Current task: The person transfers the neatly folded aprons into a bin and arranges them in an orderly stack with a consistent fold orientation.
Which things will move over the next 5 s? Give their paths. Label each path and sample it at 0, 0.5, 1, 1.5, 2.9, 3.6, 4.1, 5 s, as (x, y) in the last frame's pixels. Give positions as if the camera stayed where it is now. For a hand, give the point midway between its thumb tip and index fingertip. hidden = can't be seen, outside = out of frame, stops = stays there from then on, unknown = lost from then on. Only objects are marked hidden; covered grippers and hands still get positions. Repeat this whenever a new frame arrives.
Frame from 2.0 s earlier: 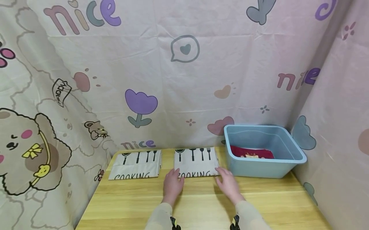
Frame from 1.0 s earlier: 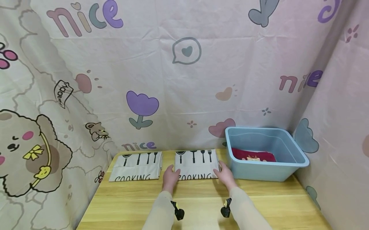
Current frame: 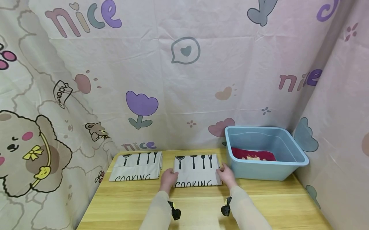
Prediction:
folded white apron with utensil print: (197, 171) (197, 178) (197, 182) (198, 182) (197, 182) (193, 171) (196, 163) (218, 151)
left hand: (170, 172) (169, 178) (171, 183) (170, 182) (169, 180) (162, 170) (165, 162) (185, 148)
right hand: (218, 168) (219, 173) (217, 181) (217, 181) (216, 177) (213, 166) (218, 156) (242, 144)

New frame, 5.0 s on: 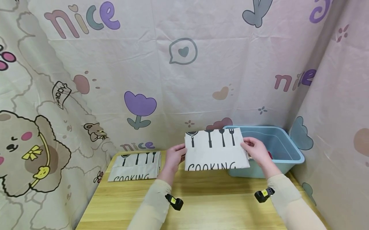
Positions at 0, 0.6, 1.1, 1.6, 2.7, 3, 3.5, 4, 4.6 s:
folded white apron with utensil print: (216, 149) (228, 148) (239, 147) (251, 144) (259, 140) (249, 151) stops
left hand: (183, 147) (196, 145) (208, 145) (220, 142) (233, 138) (222, 141) (217, 144) (210, 149) (199, 153)
right hand: (239, 142) (252, 141) (264, 140) (275, 136) (283, 132) (279, 138) (269, 136) (261, 139) (252, 143)

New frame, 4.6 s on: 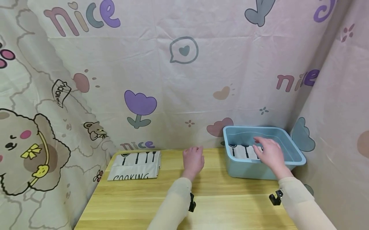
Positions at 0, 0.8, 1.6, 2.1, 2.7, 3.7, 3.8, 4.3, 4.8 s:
folded white apron with utensil print: (135, 165) (135, 165) (135, 165) (135, 165) (134, 165) (140, 171) (142, 172) (155, 175) (170, 178)
left hand: (200, 153) (181, 158) (156, 166) (148, 171) (146, 176) (154, 185) (156, 186) (170, 190) (186, 194)
right hand: (253, 143) (237, 148) (217, 157) (210, 166) (205, 171) (201, 174) (201, 174) (203, 174) (208, 175)

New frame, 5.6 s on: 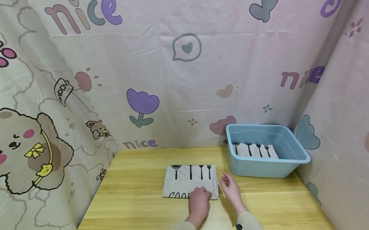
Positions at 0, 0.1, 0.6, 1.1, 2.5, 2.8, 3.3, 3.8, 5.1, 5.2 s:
left hand: (206, 199) (207, 198) (197, 185) (181, 177) (158, 175) (161, 176) (163, 179) (164, 180) (163, 177) (163, 175)

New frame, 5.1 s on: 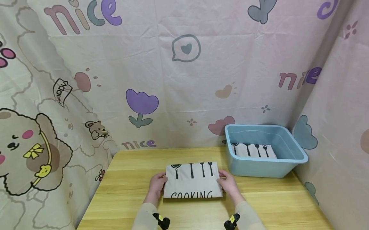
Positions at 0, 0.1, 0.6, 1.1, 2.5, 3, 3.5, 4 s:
folded white apron with utensil print: (193, 180) (193, 178) (191, 175) (191, 166) (220, 148) (238, 145) (251, 141) (261, 138)
left hand: (163, 177) (162, 176) (160, 171) (158, 163) (186, 143) (204, 142) (218, 138) (227, 136)
right hand: (216, 177) (216, 176) (215, 171) (216, 162) (247, 142) (264, 140) (279, 137) (289, 134)

